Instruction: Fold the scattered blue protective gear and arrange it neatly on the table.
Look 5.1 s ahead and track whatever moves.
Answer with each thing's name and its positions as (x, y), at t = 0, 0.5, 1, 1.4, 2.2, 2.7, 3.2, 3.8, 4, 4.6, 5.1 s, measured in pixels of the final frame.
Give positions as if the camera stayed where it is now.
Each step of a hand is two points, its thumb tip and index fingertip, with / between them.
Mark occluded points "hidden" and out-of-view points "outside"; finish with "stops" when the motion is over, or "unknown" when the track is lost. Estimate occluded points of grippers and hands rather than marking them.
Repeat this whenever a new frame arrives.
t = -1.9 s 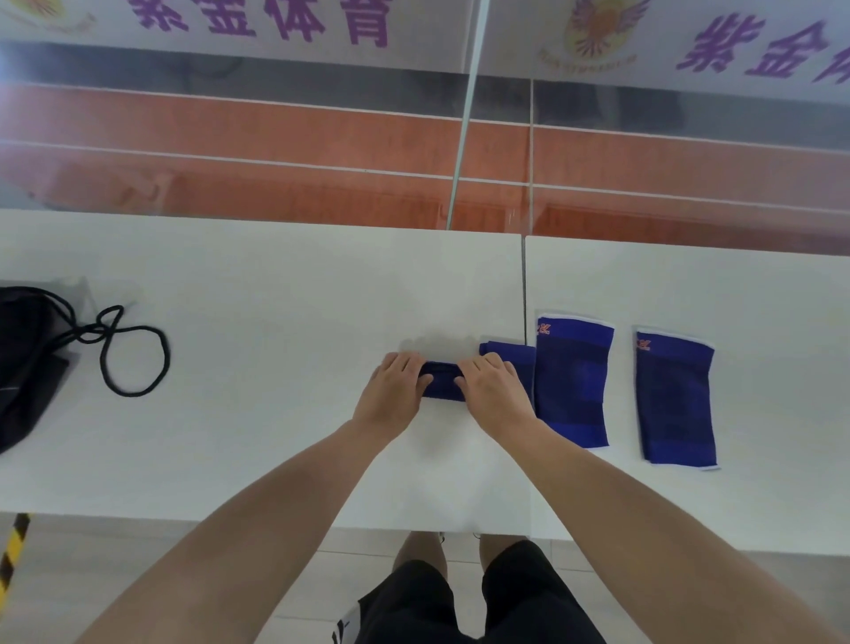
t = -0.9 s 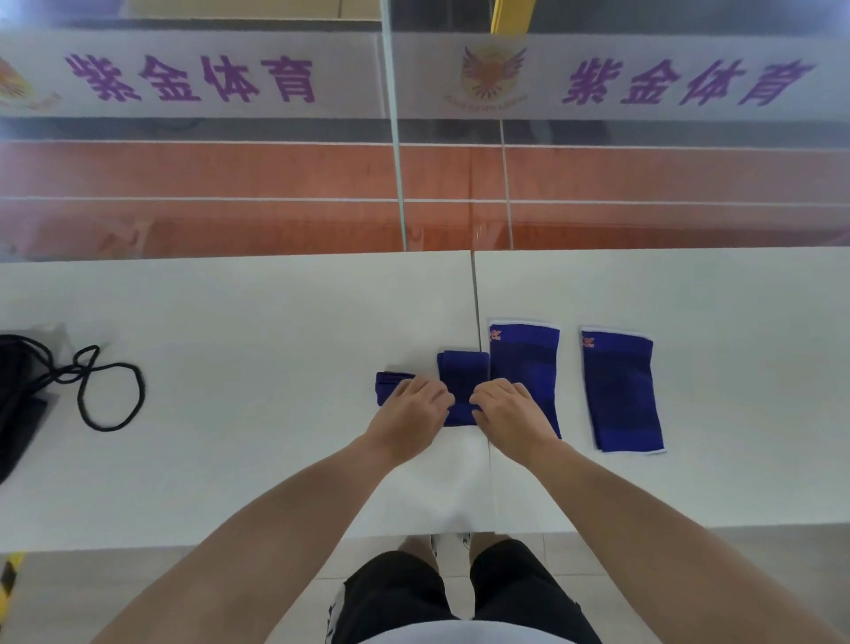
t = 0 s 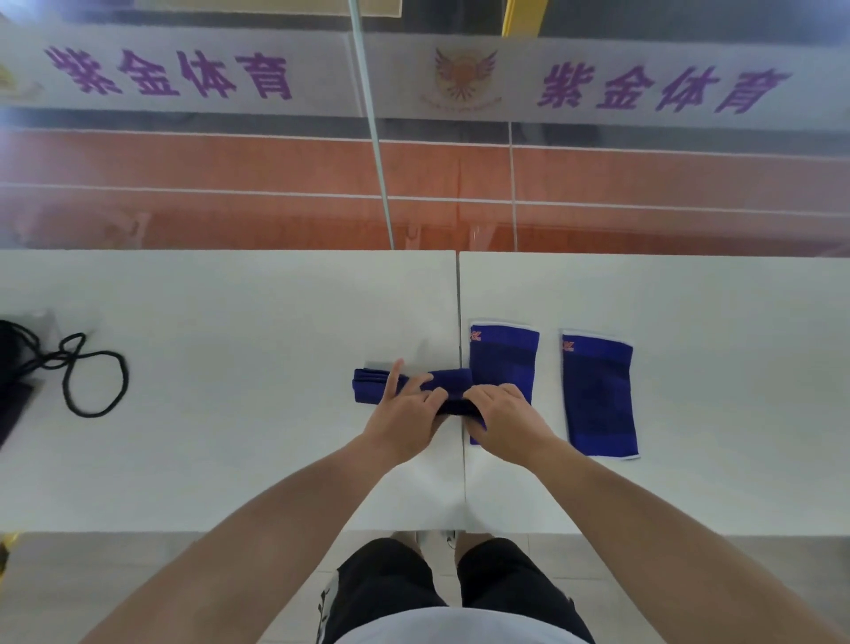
blue protective sleeve with white trim: (503, 372) (503, 372) (503, 372) (503, 372) (498, 379) (535, 393) (525, 410) (524, 403) (523, 400) stops
left hand: (443, 411)/(434, 407) (432, 389)/(421, 383) (421, 380)/(430, 373) (433, 389)/(435, 375) (495, 452)/(497, 427) (513, 430)/(525, 421) (509, 442)/(515, 413) (508, 404)/(500, 396) (514, 412)/(510, 406) (500, 385)/(509, 367) (516, 421)/(522, 390)
right hand: (467, 416)/(465, 399) (458, 385)/(458, 378) (456, 382)/(458, 376) (485, 386)/(484, 373) (540, 440)/(536, 429) (584, 439)/(575, 404) (560, 436)/(548, 420) (547, 394)/(552, 399) (541, 388)/(546, 393) (533, 374)/(545, 388) (571, 394)/(582, 401)

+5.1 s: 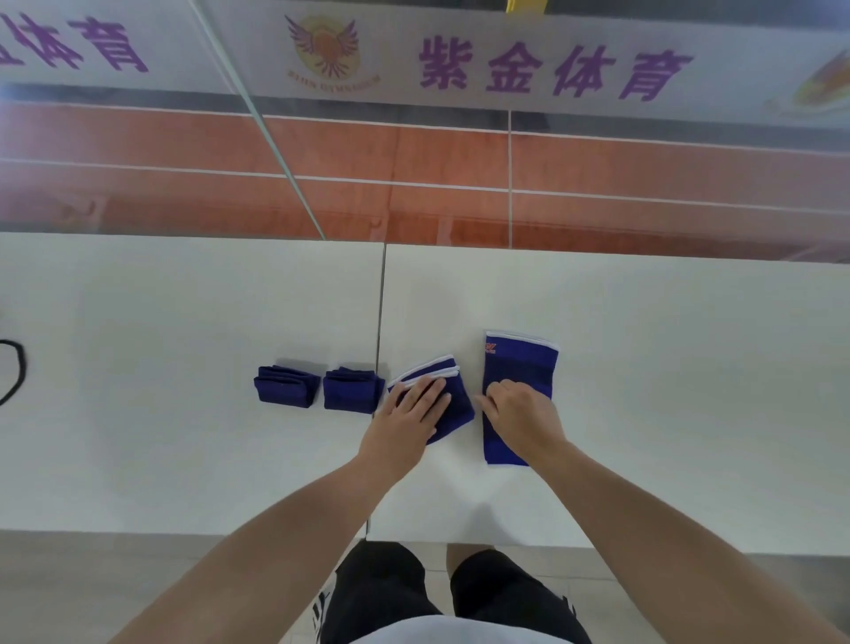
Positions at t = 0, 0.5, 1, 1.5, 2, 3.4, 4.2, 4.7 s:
blue protective sleeve with white trim: (438, 398) (426, 389) (426, 389) (426, 389) (426, 389) (423, 379) (428, 403) (440, 417)
blue protective sleeve with white trim: (519, 388) (519, 388) (522, 398) (535, 402) (528, 396) (519, 380) (430, 390) (440, 407)
left hand: (428, 426)/(438, 393) (460, 431)/(475, 418) (486, 460)/(504, 426) (515, 401)/(510, 391) (509, 394)/(523, 364) (458, 398)/(464, 378) (409, 440)/(420, 413) (407, 437)/(424, 411)
right hand: (486, 399)/(496, 407) (533, 474)/(526, 436) (551, 458)/(545, 446) (566, 422)/(562, 412) (554, 396)/(556, 393) (543, 379)/(546, 373) (436, 386)/(439, 358) (440, 410)/(453, 390)

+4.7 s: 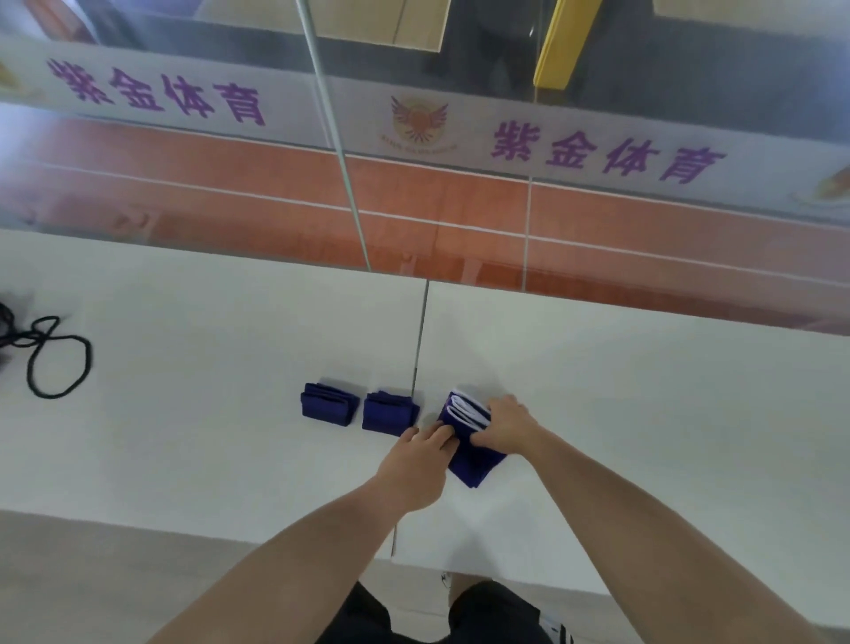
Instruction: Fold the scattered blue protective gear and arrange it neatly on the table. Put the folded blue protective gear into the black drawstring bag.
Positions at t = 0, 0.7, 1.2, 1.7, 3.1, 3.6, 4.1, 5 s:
blue protective sleeve with white trim: (469, 447) (317, 425) (70, 421) outside outside outside outside outside
blue protective sleeve with white trim: (471, 437) (323, 412) (63, 410) outside outside outside outside outside
left hand: (439, 463)/(456, 439) (296, 409)/(305, 382) (7, 415)/(16, 386) outside outside outside outside (229, 424)/(251, 420)
right hand: (472, 440)/(485, 422) (320, 428)/(320, 390) (25, 421)/(42, 398) outside outside outside outside (312, 505)/(312, 516)

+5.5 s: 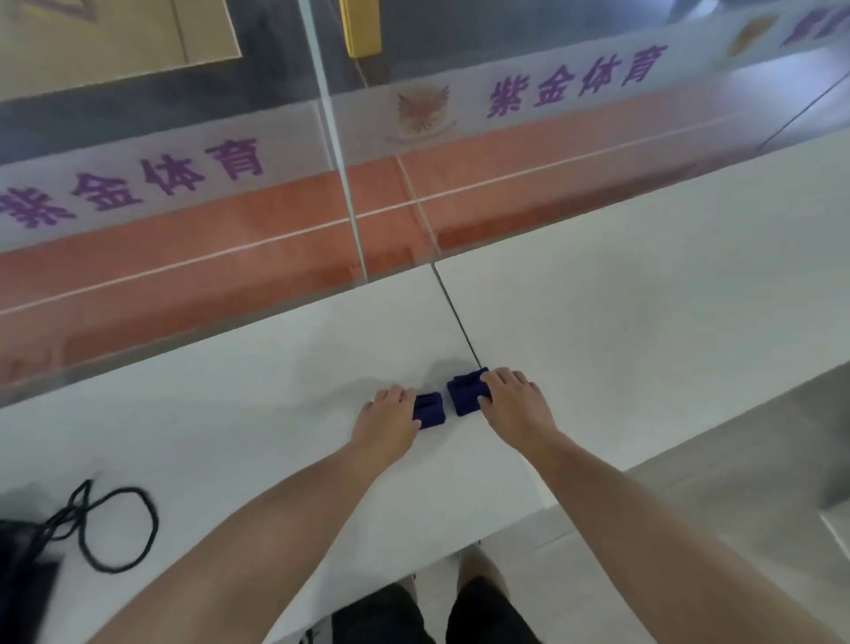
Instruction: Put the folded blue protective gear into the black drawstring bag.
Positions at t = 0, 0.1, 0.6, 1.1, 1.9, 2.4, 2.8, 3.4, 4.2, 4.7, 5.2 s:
small dark blue protective band: (426, 410) (426, 413) (420, 415) (405, 399) (412, 399) (274, 516) outside outside outside outside outside
small dark blue protective band: (467, 392) (466, 395) (474, 407) (436, 392) (421, 393) (269, 504) outside outside outside outside outside
black drawstring bag: (21, 584) (21, 584) (21, 584) (21, 584) (21, 584) (21, 584) (21, 584) (16, 592) (89, 571) (82, 569) (25, 592)
left hand: (416, 417)/(413, 392) (414, 415)/(409, 396) (412, 420)/(400, 413) (395, 400)/(404, 405) (400, 420)/(399, 391) (272, 540)/(259, 524) outside outside outside outside outside
right hand: (483, 395)/(485, 381) (475, 394)/(478, 374) (481, 404)/(486, 387) (441, 390)/(437, 393) (419, 398)/(422, 378) (272, 540)/(262, 509) outside outside outside outside outside

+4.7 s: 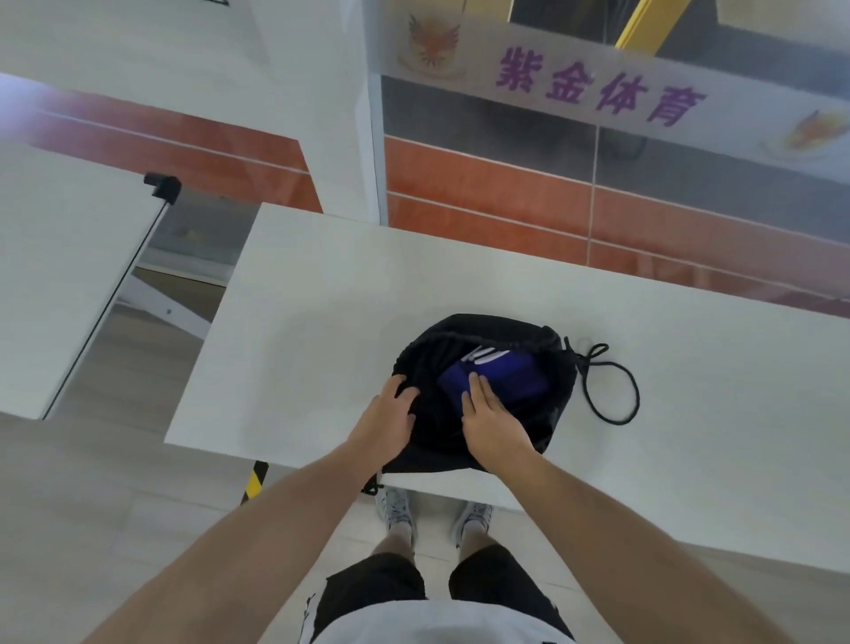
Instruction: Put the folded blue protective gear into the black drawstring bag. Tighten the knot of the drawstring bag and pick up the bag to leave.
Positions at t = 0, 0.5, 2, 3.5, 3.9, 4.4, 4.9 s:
left hand: (410, 414)/(414, 388) (417, 397)/(425, 359) (368, 333)/(360, 341) (444, 342)/(431, 344) (446, 323)/(437, 340) (407, 324)/(409, 335) (516, 339)/(500, 309)
right hand: (473, 417)/(471, 386) (475, 392)/(469, 375) (660, 349)/(664, 368) (571, 354)/(582, 383) (616, 340)/(613, 356) (641, 352)/(637, 363) (533, 355)/(527, 298)

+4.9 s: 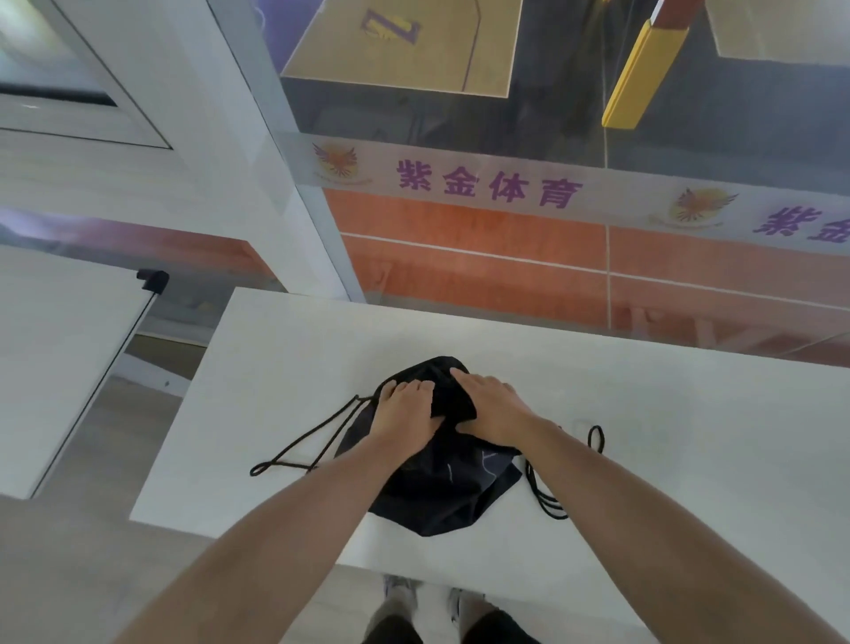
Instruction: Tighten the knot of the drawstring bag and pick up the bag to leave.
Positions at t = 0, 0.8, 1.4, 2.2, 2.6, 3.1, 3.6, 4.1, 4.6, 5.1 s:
black drawstring bag: (432, 451) (508, 474) outside hidden hidden hidden hidden hidden hidden hidden
left hand: (442, 412)/(430, 381) (501, 418)/(508, 406) outside unknown
right hand: (458, 427)/(455, 370) (571, 450)/(560, 458) outside unknown

